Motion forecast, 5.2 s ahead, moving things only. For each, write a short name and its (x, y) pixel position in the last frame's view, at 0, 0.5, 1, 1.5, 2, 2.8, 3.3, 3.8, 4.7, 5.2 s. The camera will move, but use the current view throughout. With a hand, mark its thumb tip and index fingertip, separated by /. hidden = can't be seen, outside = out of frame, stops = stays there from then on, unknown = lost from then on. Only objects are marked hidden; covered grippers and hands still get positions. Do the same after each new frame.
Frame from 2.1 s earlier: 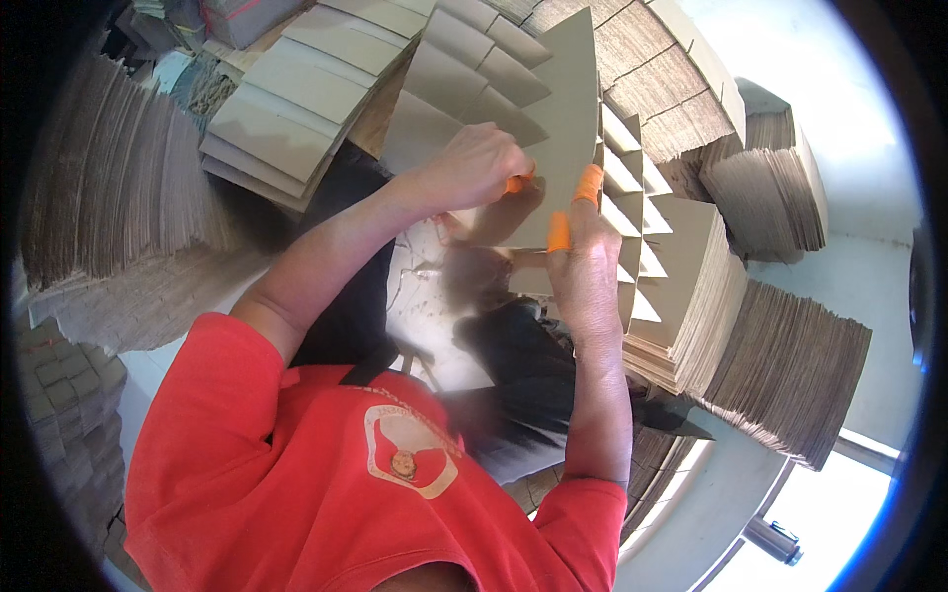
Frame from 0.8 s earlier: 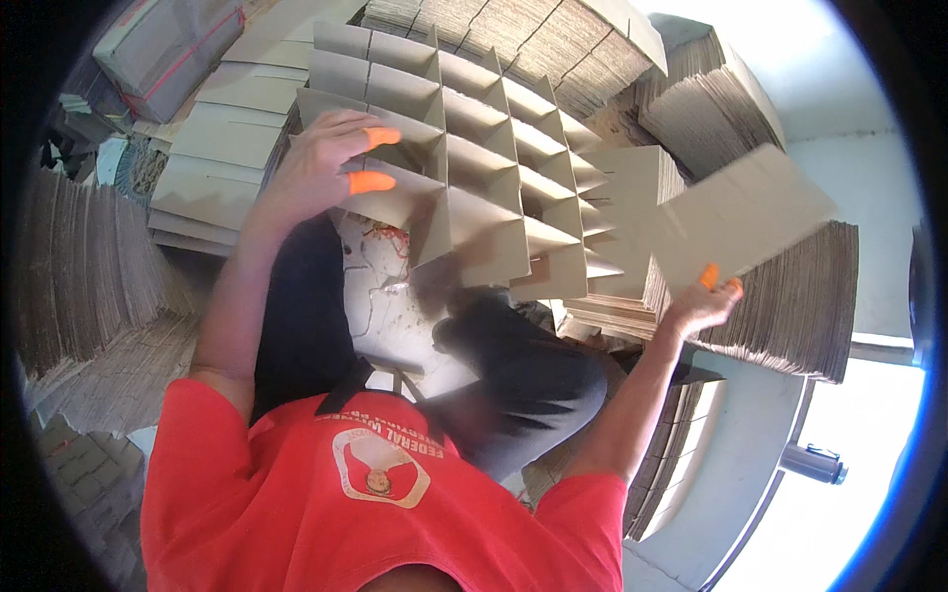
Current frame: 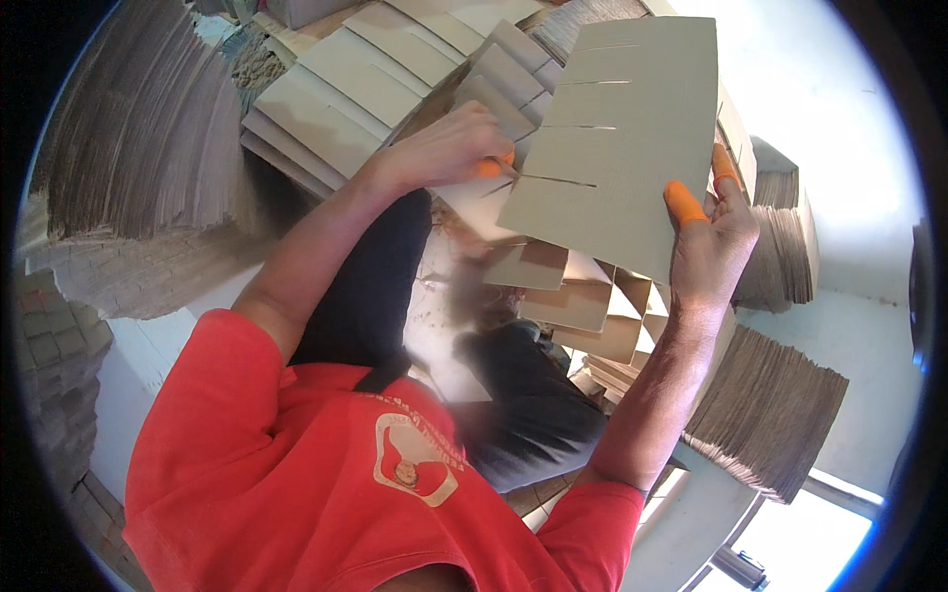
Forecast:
cardboard partition grid: (511, 126) (502, 116) (502, 116) (520, 141) (538, 156) (569, 190) (573, 250) (512, 1) (462, 5) (488, 3)
short slotted cardboard sheet: (530, 266) (528, 267) (529, 267) (528, 265) (530, 260) (587, 187) hidden hidden hidden hidden
short slotted cardboard sheet: (622, 145) (610, 135) (561, 133) (550, 130) (544, 125) (532, 148) hidden hidden hidden hidden
short slotted cardboard sheet: hidden hidden (686, 305) (686, 305) (686, 305) (686, 305) (686, 305) (686, 305) (663, 308) (678, 304)
left hand: (496, 172)/(495, 164) (502, 168)/(493, 161) (497, 170)/(494, 162) (496, 165)/(499, 158) (495, 165)/(495, 157) (494, 173)/(545, 156) (551, 182)/(578, 177) outside (443, 44)/(447, 32) (489, 66)/(486, 41)
right hand: (674, 185)/(711, 147) (667, 177)/(703, 136) (592, 168)/(615, 125) (565, 153)/(575, 121) (559, 150)/(569, 122) (649, 231)/(657, 236) (575, 335)/(589, 291) (736, 328)/(758, 322) (668, 335)/(686, 331) (684, 335)/(686, 344)

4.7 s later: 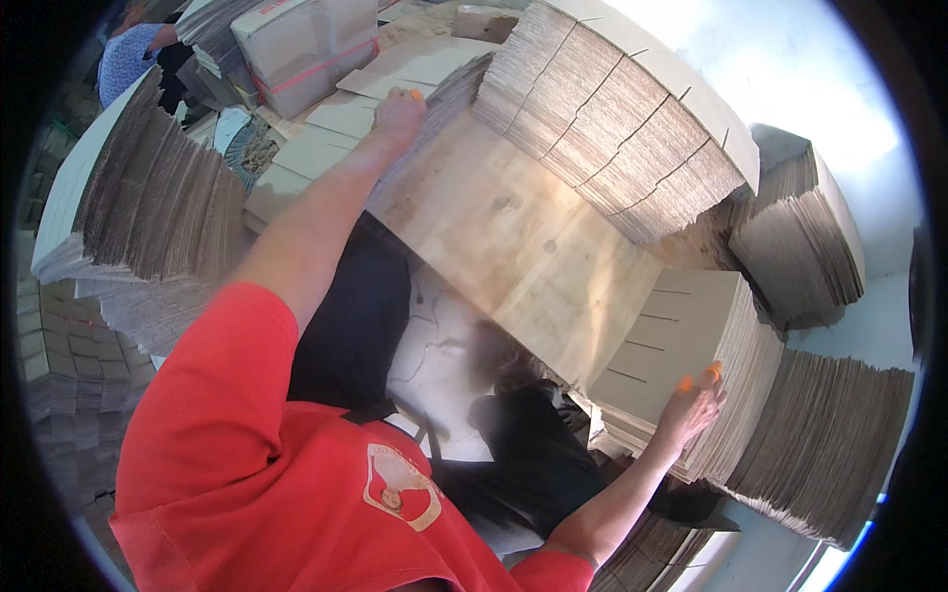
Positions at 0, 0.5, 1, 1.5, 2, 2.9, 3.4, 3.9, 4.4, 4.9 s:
cardboard partition grid: (415, 74) (443, 64) stops
short slotted cardboard sheet: (670, 343) (692, 337) (822, 325) (772, 266) (755, 265) (785, 286) (763, 257) (766, 258) (767, 255) (755, 250)
long slotted cardboard sheet: (667, 71) (667, 71) (667, 71) (709, 100) (748, 132) (567, 190) (566, 228) (565, 225) (564, 236) hidden
long slotted cardboard sheet: hidden hidden hidden hidden hidden (719, 116) (706, 105) (626, 90) (624, 116) (571, 187)
left hand: (410, 113)/(412, 102) (450, 125)/(444, 102) (648, 104)/(657, 70) (686, 100)/(686, 106) (720, 115)/(724, 108) (621, 291)/(650, 282) (681, 113)/(681, 99) (678, 148)/(683, 147) (664, 187)/(679, 180) (616, 301)/(635, 292)
right hand: (692, 377)/(713, 368) (713, 374)/(718, 385) (762, 380)/(774, 380) (757, 324)/(757, 324) (736, 322)/(736, 314) (720, 331)/(711, 346) (696, 309)/(701, 289) (703, 315)/(696, 315) (702, 305)/(702, 290) (706, 330)/(704, 303)

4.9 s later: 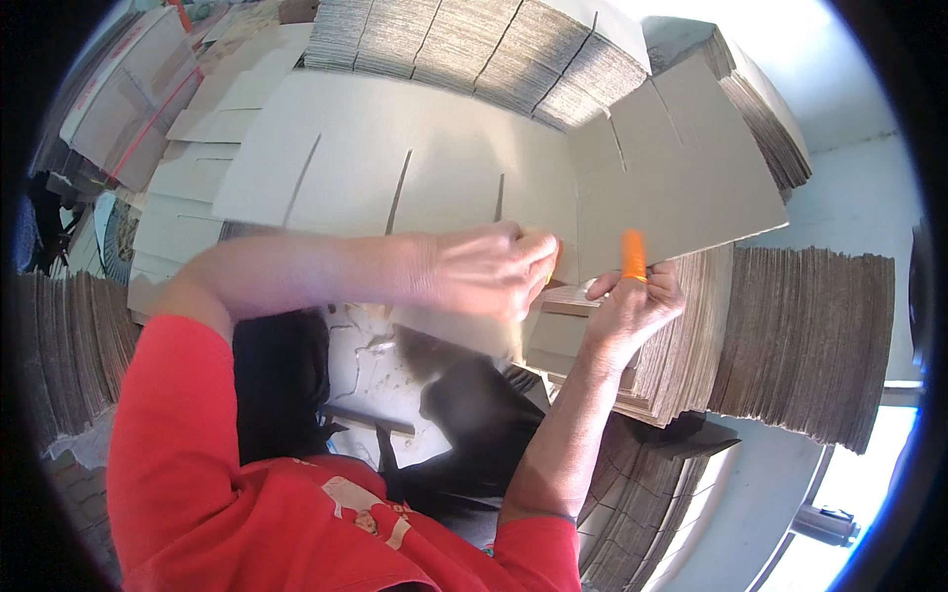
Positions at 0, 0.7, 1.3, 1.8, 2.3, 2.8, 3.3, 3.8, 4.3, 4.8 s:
short slotted cardboard sheet: (674, 175) (662, 169) (668, 170) (676, 168) (652, 186) (634, 179) (640, 180) (634, 172) (645, 158) (642, 133)
long slotted cardboard sheet: (407, 163) (435, 210) (432, 213) (430, 246) hidden hidden hidden hidden hidden hidden
long slotted cardboard sheet: (600, 18) (594, 23) (445, 40) (446, 97) (436, 231) (439, 213) (443, 212) (434, 214) (431, 244) (401, 276)
long slotted cardboard sheet: hidden hidden hidden hidden (608, 28) (599, 28) (478, 20) (433, 45) (422, 98) (381, 122)
left hand: (511, 271)/(531, 255) (551, 15)/(545, 9) (542, 69)/(558, 54) (537, 184)/(551, 168) (566, 241)/(568, 191) (544, 20)/(543, 8) (566, 41)/(562, 26) (536, 66)/(535, 58) (535, 145)/(552, 126) (535, 164)/(545, 147)
right hand: (632, 277)/(621, 247) (621, 288)/(610, 262) (629, 274)/(615, 247) (630, 269)/(618, 243) (622, 288)/(613, 259) (597, 288)/(598, 251) (601, 291)/(600, 258) (591, 295)/(589, 278) (596, 255)/(651, 226) (590, 259)/(662, 215)

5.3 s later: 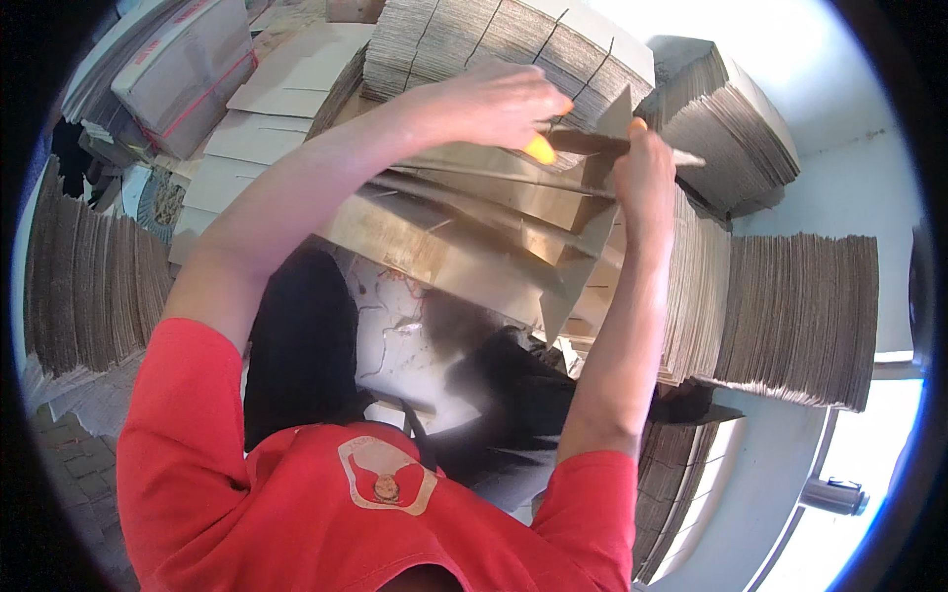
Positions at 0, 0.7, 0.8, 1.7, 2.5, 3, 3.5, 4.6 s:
short slotted cardboard sheet: (592, 215) (571, 241) (575, 244) (577, 250) (544, 332) (550, 340) (548, 343) (557, 346)
long slotted cardboard sheet: (467, 244) (454, 228) (458, 230) (452, 252) (418, 234) (412, 235) (409, 232) (425, 250)
long slotted cardboard sheet: (474, 210) (477, 193) (482, 196) (478, 211) (407, 192) stops
long slotted cardboard sheet: (481, 175) (478, 155) (483, 157) (490, 169) (432, 140) stops
long slotted cardboard sheet: (496, 141) (479, 123) (484, 125) (486, 132) (434, 115) (434, 115) (434, 115) (444, 103)
short slotted cardboard sheet: (600, 281) (600, 281) (600, 281) (648, 246) (656, 211) (609, 203) (594, 200) (547, 204)
left hand: (547, 158)/(559, 113) (458, 200)/(457, 190) (459, 203)/(455, 194) (455, 182)/(459, 164) (493, 258)/(493, 240) (483, 252)/(486, 251) (492, 253)/(479, 251) (483, 115)/(485, 111)
right hand: (636, 158)/(631, 144) (596, 315)/(620, 272) (584, 331)/(604, 287) (675, 282)/(684, 289) (732, 301)/(763, 273) (683, 277)/(720, 242) (661, 280)/(697, 245) (604, 286)/(634, 233)

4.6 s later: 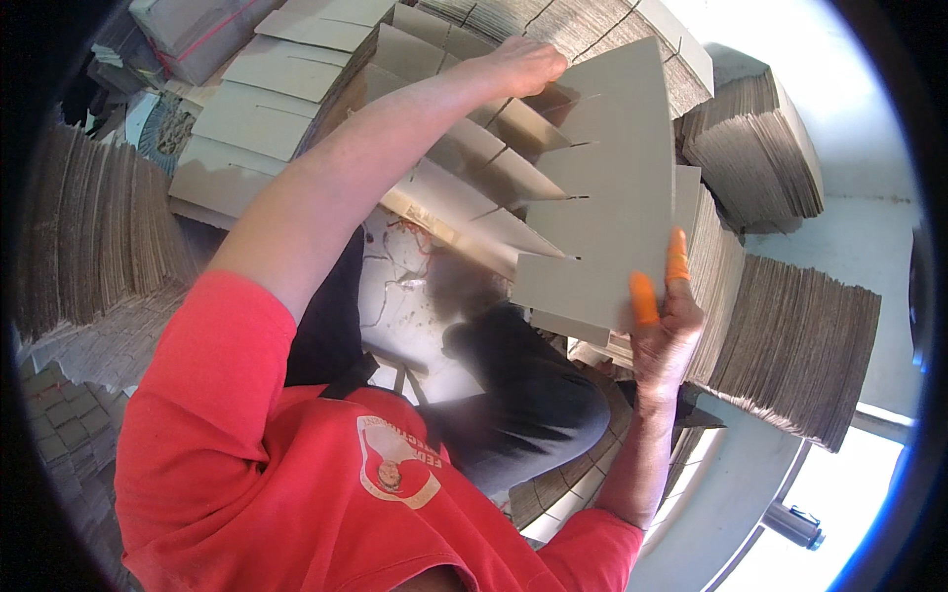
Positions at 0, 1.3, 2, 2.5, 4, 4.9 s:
short slotted cardboard sheet: (570, 326) (615, 241) (567, 313) (564, 310) (623, 218) (617, 233)
long slotted cardboard sheet: (459, 210) (479, 211) (439, 186) (432, 189) (451, 191) (472, 202)
long slotted cardboard sheet: (481, 155) (519, 172) (443, 123) (418, 104) (443, 111) (519, 158)
long slotted cardboard sheet: (511, 121) (521, 116) (468, 79) (448, 63) (477, 72) (528, 114)
long slotted cardboard sheet: (496, 59) (542, 85) (475, 44) (450, 29) (474, 38) (545, 84)
short slotted cardboard sheet: (607, 189) (563, 200) (519, 279) (521, 279) (577, 172) (569, 201)
short slotted cardboard sheet: (686, 200) (665, 223) (654, 159) (585, 129) (518, 145) (503, 163)
short slotted cardboard sheet: hidden hidden hidden hidden (662, 256) (681, 243)
left hand: (532, 79)/(535, 75) (465, 166)/(482, 135) (460, 173)/(464, 160) (461, 173)/(459, 165) (473, 171)/(476, 167) (468, 170)/(469, 160)
right hand: (638, 279)/(677, 234) (665, 290)/(684, 289) (719, 274)/(765, 238) (649, 234)/(693, 172) (505, 221)/(513, 193) (686, 279)/(690, 291)

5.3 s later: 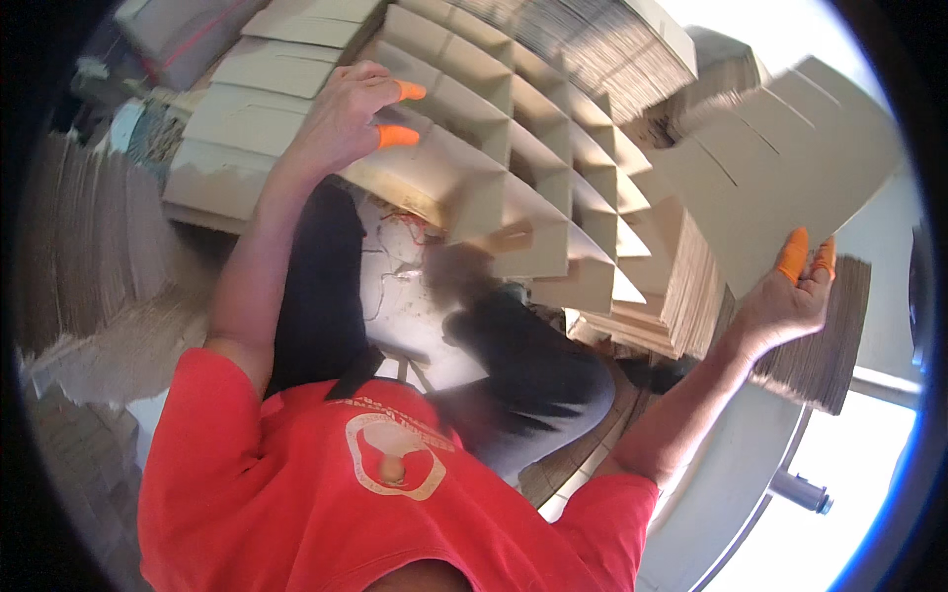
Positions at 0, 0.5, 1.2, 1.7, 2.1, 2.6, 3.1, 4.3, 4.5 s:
short slotted cardboard sheet: (610, 207) (575, 290) (565, 295) (546, 296) (593, 167) hidden hidden hidden hidden
long slotted cardboard sheet: (437, 170) (397, 170) (393, 172) (394, 166) (415, 170) hidden hidden hidden hidden
long slotted cardboard sheet: (467, 115) (405, 72) (400, 69) (397, 68) hidden hidden hidden hidden hidden
long slotted cardboard sheet: (481, 74) (414, 34) (406, 34) (407, 31) hidden hidden hidden hidden hidden
long slotted cardboard sheet: (496, 41) (423, 2) (414, 3) (411, 2) hidden hidden hidden hidden hidden
short slotted cardboard sheet: (566, 178) (524, 256) (524, 257) (516, 256) (513, 256) hidden hidden hidden hidden
short slotted cardboard sheet: (507, 155) (473, 220) (475, 218) (478, 217) (478, 214) hidden hidden hidden hidden
short slotted cardboard sheet: (770, 170) (520, 63) (479, 57) (434, 75) (429, 98) hidden hidden hidden hidden
cardboard partition grid: hidden hidden hidden hidden hidden (505, 136) (522, 224) (311, 1) (311, 1)
short slotted cardboard sheet: (652, 259) (652, 259) (652, 259) (652, 259) (652, 259) (652, 259) (652, 259) (705, 225) (776, 224)
left hand: (403, 129)/(419, 89) (416, 123)/(418, 116) (419, 124)/(418, 119) (426, 121)/(426, 111) (429, 118)/(429, 107) (428, 97)/(493, 70) (482, 110)/(521, 120) (330, 71)/(329, 68) (351, 75)/(342, 71)
right hand: (795, 230)/(820, 230) (617, 76)/(640, 30) (574, 60)/(579, 19) (491, 75)/(496, 41) (450, 99)/(455, 100) (573, 193)/(573, 184) (614, 232)/(618, 211) (701, 267)/(711, 273) (729, 284)/(728, 280)

